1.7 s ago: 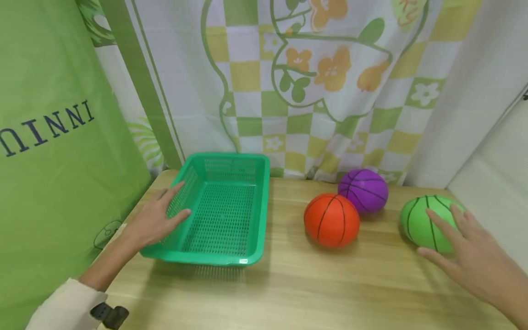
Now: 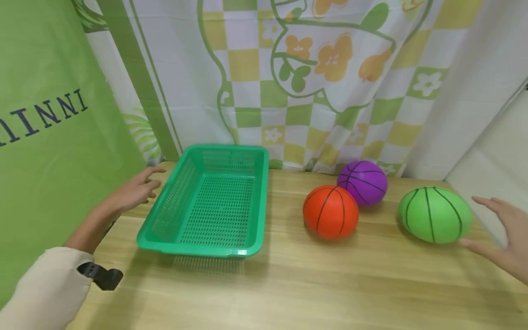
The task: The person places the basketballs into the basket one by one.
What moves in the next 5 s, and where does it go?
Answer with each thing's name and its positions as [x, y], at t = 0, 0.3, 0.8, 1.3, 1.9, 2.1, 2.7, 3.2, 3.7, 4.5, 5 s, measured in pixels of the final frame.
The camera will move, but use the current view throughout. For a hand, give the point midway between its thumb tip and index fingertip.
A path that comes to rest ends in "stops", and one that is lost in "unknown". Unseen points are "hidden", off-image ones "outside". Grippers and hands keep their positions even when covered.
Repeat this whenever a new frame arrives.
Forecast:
left hand: [169, 173] [171, 174] [175, 178] [173, 183] stops
right hand: [466, 214] [474, 215] [486, 216] [483, 218] [477, 217] [473, 216] [466, 208] [451, 207] [446, 204] [445, 211] [444, 205]

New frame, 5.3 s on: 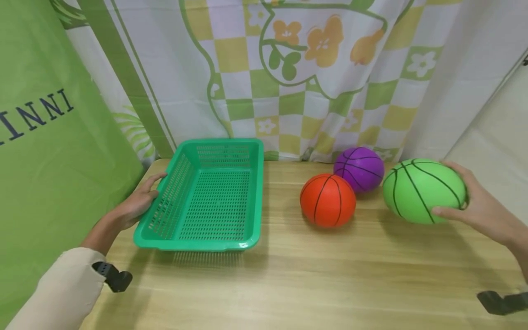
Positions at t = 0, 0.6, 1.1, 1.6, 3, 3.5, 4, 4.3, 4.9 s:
green basketball: [424, 191] [415, 183] [394, 178] [365, 176] [284, 187] [258, 191] [235, 198] [224, 197] [207, 207]
right hand: [440, 184] [433, 178] [411, 176] [380, 174] [298, 181] [271, 185] [247, 190] [236, 189] [215, 199]

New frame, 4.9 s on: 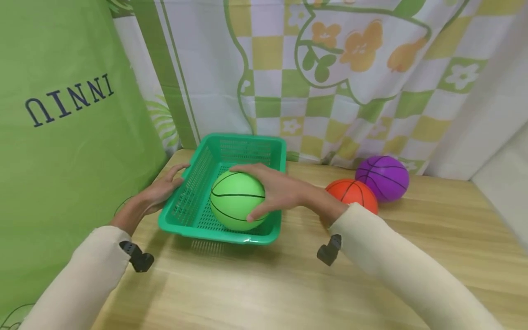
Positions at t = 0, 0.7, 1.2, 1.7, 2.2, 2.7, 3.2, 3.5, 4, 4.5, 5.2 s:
green basketball: [238, 200] [223, 197] [209, 201] [211, 203] [208, 203] [216, 204] [244, 198] stops
right hand: [243, 193] [222, 191] [208, 198] [210, 202] [209, 196] [216, 193] [244, 188] [260, 192] [284, 192] [308, 191] [340, 187]

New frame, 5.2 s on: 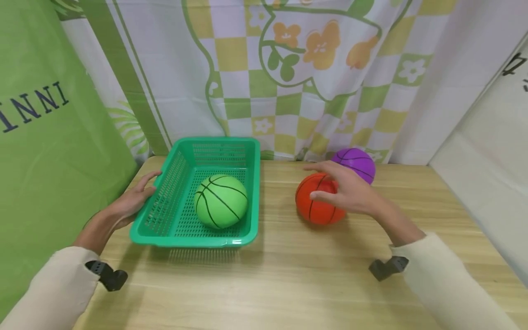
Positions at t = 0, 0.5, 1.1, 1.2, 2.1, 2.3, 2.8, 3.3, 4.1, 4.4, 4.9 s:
orange-red basketball: [322, 199] [322, 199] [322, 199] [322, 199] [318, 198] [314, 197] [313, 197] [310, 192] [300, 185] [293, 176] [282, 164]
right hand: [310, 182] [332, 183] [355, 188] [355, 190] [330, 194] [324, 192] [321, 190] [318, 186] [307, 178] [300, 170] [289, 159]

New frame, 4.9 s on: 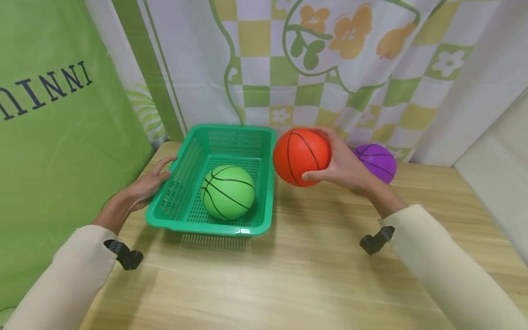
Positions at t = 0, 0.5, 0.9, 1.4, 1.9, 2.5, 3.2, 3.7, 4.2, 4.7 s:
orange-red basketball: [302, 157] [279, 145] [265, 140] [249, 141] [245, 143] [242, 149] [236, 154] stops
right hand: [309, 152] [285, 141] [271, 134] [253, 133] [247, 135] [249, 135] [250, 146] [253, 149] [275, 148] [314, 149]

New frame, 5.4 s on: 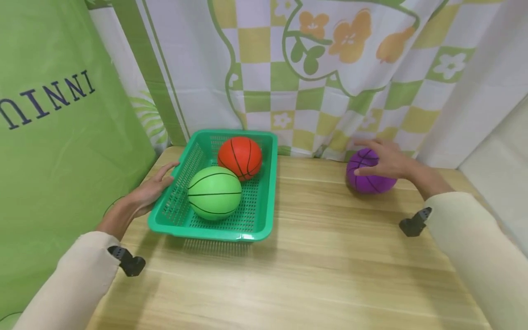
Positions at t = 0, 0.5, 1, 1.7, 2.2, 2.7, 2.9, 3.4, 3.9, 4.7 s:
purple basketball: [372, 171] [372, 171] [373, 171] [361, 169] [350, 169] [335, 167] [325, 169] [311, 159] [280, 150] [249, 160]
right hand: [357, 158] [383, 162] [386, 164] [365, 161] [354, 162] [337, 160] [328, 162] [315, 151] [284, 144] [250, 156]

